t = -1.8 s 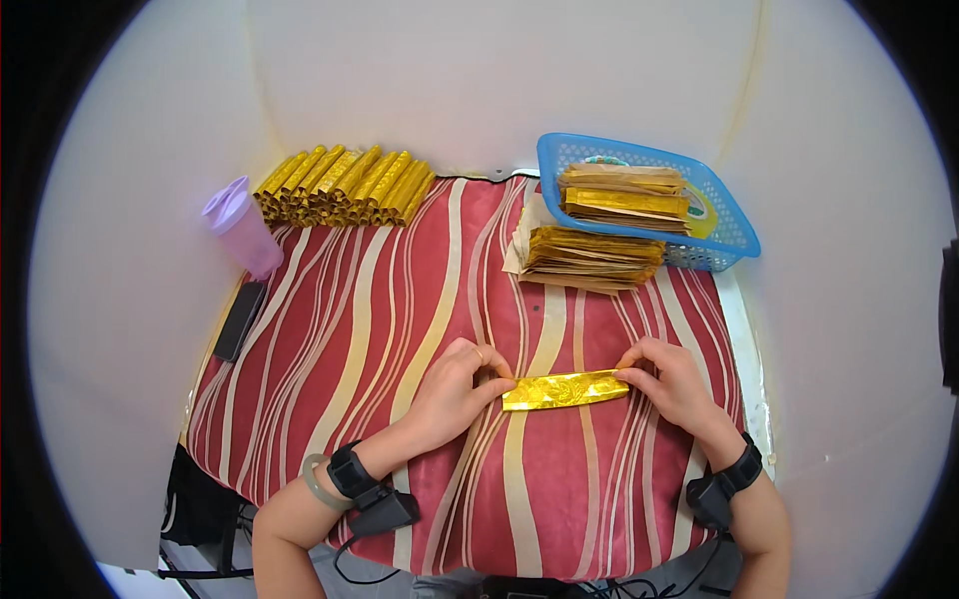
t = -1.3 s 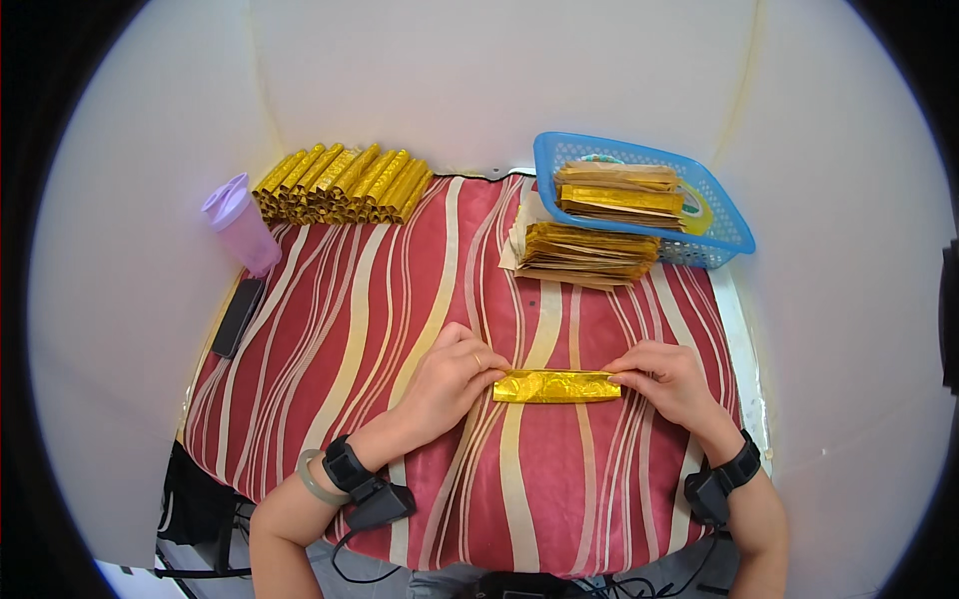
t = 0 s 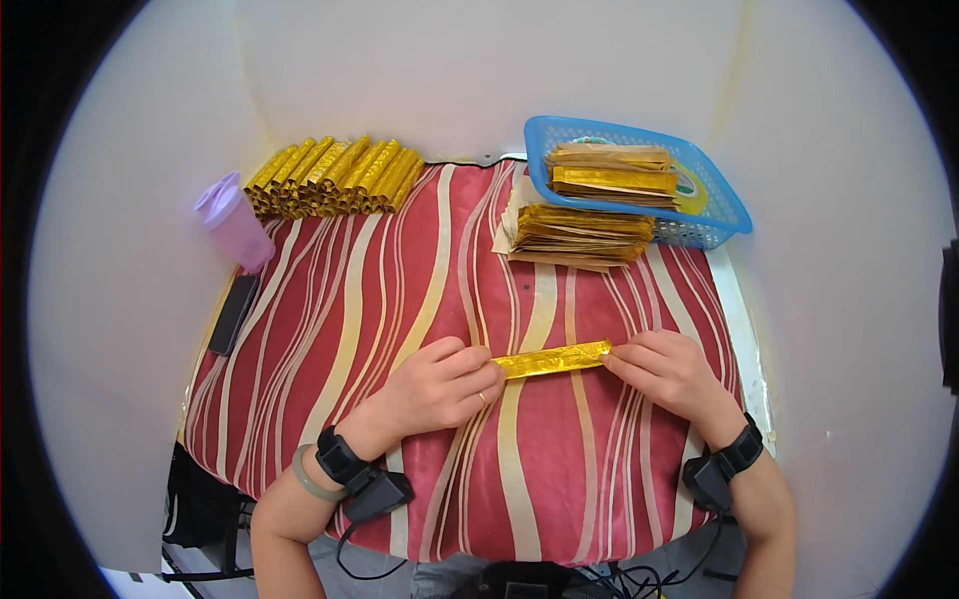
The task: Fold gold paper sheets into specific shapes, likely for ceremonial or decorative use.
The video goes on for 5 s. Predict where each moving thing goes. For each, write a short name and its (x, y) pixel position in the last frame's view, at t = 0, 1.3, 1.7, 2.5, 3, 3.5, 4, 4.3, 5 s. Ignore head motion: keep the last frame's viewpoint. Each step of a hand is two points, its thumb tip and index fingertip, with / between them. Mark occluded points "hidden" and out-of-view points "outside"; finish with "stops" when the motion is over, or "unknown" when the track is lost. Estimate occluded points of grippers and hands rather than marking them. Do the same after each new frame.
left hand: (484, 386)/(500, 377) (499, 381)/(541, 375) (506, 389)/(554, 386) (493, 396)/(550, 383) (503, 396)/(554, 377) (509, 403)/(549, 380) (508, 407)/(546, 377) (478, 413)/(521, 384) (458, 418)/(514, 390)
right hand: (627, 371)/(614, 359) (629, 380)/(608, 367) (628, 381)/(586, 368) (588, 402)/(590, 331) (601, 349)/(593, 332) (598, 365)/(586, 346) (564, 427)/(574, 342) (568, 423)/(579, 339) (547, 441)/(551, 339)

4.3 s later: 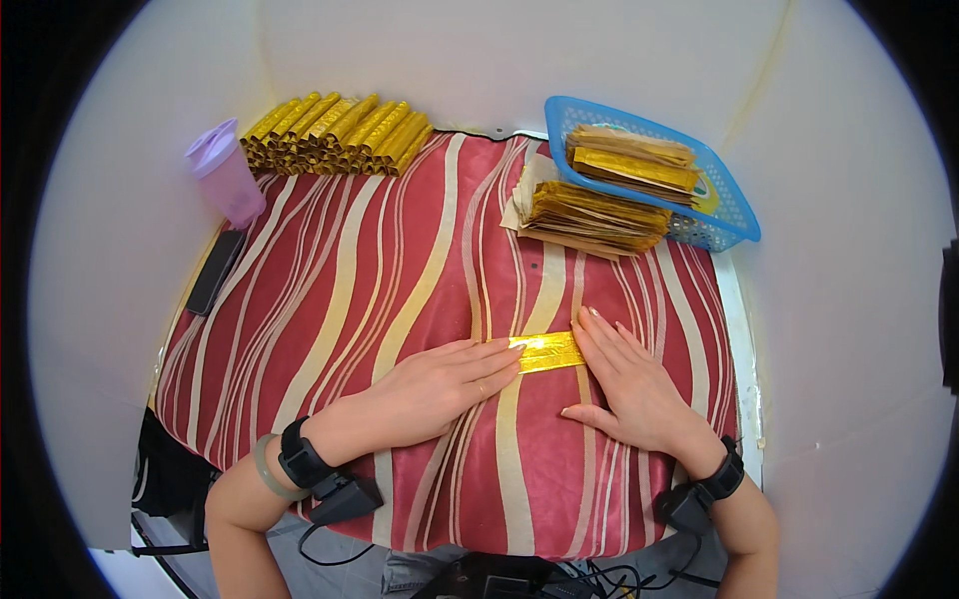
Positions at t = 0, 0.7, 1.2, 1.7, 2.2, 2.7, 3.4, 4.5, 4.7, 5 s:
left hand: (470, 395)/(517, 368) (447, 399)/(509, 374) (455, 395)/(515, 374) (456, 386)/(508, 370) (527, 343)/(560, 303) (510, 371)/(541, 336) (514, 381)/(532, 350) (495, 302)/(490, 291) (513, 376)/(512, 361) (510, 371)/(510, 360)
right hand: (562, 413)/(580, 326) (539, 430)/(552, 324) (515, 426)/(542, 322) (563, 409)/(570, 313) (558, 410)/(567, 312) (572, 401)/(595, 305) (586, 379)/(586, 308) (610, 370)/(604, 361) (613, 373)/(608, 359) (613, 372)/(613, 360)

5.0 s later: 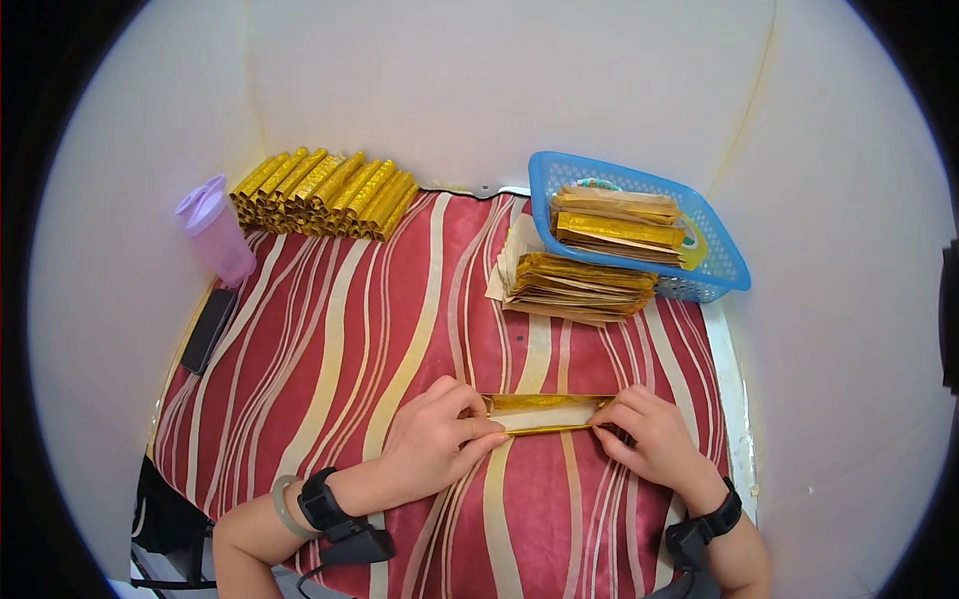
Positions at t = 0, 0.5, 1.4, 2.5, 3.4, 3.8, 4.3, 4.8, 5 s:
gold foil paper sheet: (545, 413) (548, 412) (546, 413) (541, 409) (515, 409) (544, 408) (579, 423) stops
left hand: (498, 442)/(497, 431) (495, 434)/(486, 428) (491, 434)/(489, 427) (478, 452)/(505, 426) (462, 426)/(462, 396) (534, 417)/(529, 361) (569, 432)/(604, 390) (567, 436)/(598, 401) (555, 433)/(584, 410)
right hand: (601, 436)/(601, 425) (598, 422)/(603, 411) (602, 422)/(606, 411) (606, 447)/(589, 411) (583, 483)/(552, 453) (562, 506)/(534, 471) (660, 389)/(658, 356) (646, 399)/(626, 370) (643, 395)/(621, 384)

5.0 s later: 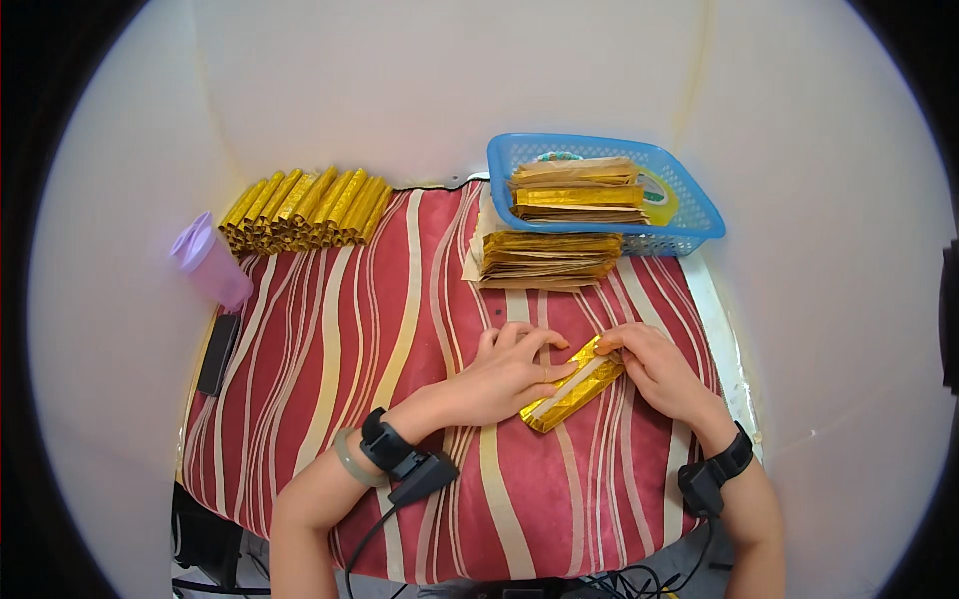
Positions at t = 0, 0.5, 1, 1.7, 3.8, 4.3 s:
gold foil paper sheet: (572, 385) (545, 393) stops
left hand: (547, 401)/(573, 376) (495, 405)/(501, 392) (496, 443)/(490, 425) (488, 422)/(480, 417) stops
right hand: (629, 354)/(605, 346) (592, 421)/(594, 368) (599, 407)/(604, 390) (592, 389)/(597, 378) (590, 399)/(600, 376) (590, 393)/(603, 374)

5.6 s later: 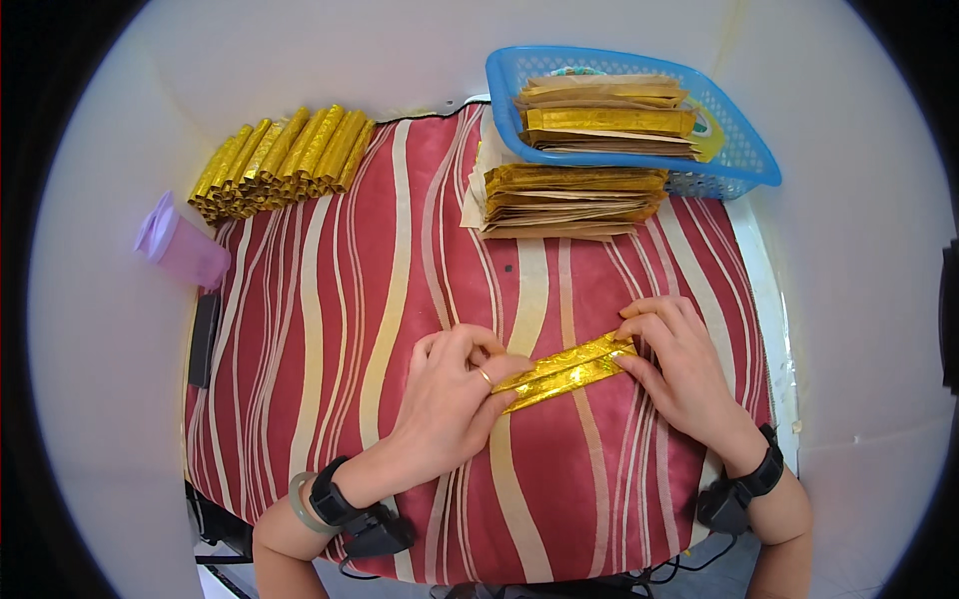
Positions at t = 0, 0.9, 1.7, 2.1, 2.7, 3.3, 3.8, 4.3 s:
gold foil paper sheet: (565, 371) (560, 367) (555, 368) (560, 366) (562, 360) (560, 352) (561, 344) (555, 354)
left hand: (505, 393)/(514, 378) (497, 409)/(525, 384) (499, 416)/(517, 388) (513, 413)/(501, 404) (515, 399)/(514, 386) (504, 364)/(503, 347) (500, 367)/(504, 354) (514, 372)/(530, 348)
right hand: (624, 362)/(629, 334) (582, 447)/(573, 359) (582, 460)/(568, 362) (598, 436)/(591, 343) (622, 364)/(604, 341) (611, 339)/(612, 321) (626, 336)/(622, 325) (627, 359)/(592, 339)

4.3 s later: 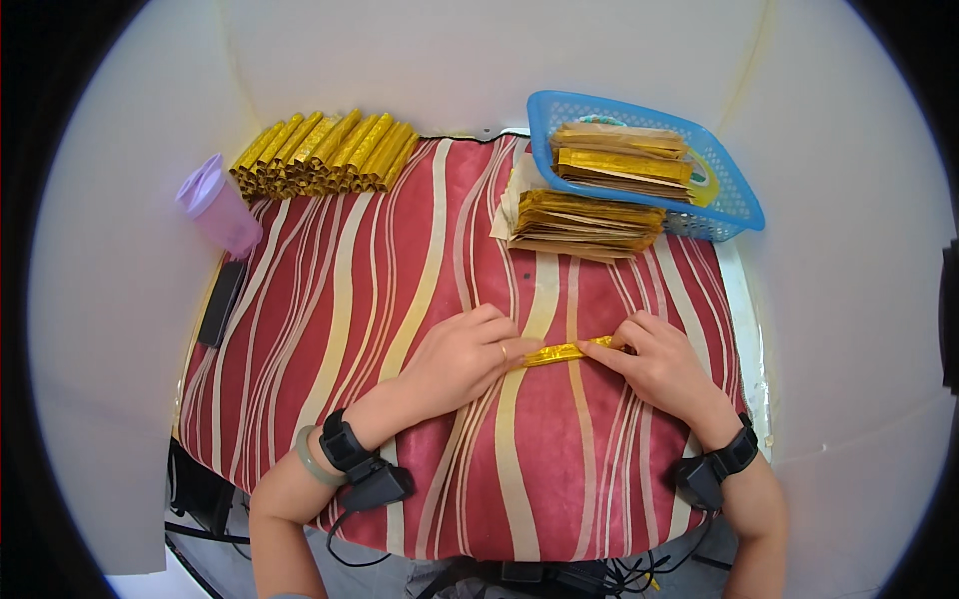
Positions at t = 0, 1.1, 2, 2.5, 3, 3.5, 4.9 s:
gold foil paper sheet: (557, 353) (553, 357) (551, 358) (557, 357) (559, 353) (547, 357) (530, 351)
left hand: (521, 365)/(537, 345) (459, 377)/(518, 371) (509, 381)/(521, 366) (488, 402)/(519, 373) (478, 399)/(514, 369) (486, 401)/(518, 370) (510, 377)/(521, 333)
right hand: (618, 365)/(591, 344) (602, 391)/(589, 345) (546, 406)/(545, 351) (551, 421)/(545, 356) (592, 410)/(606, 338) (549, 431)/(562, 338) (558, 311)/(562, 299)

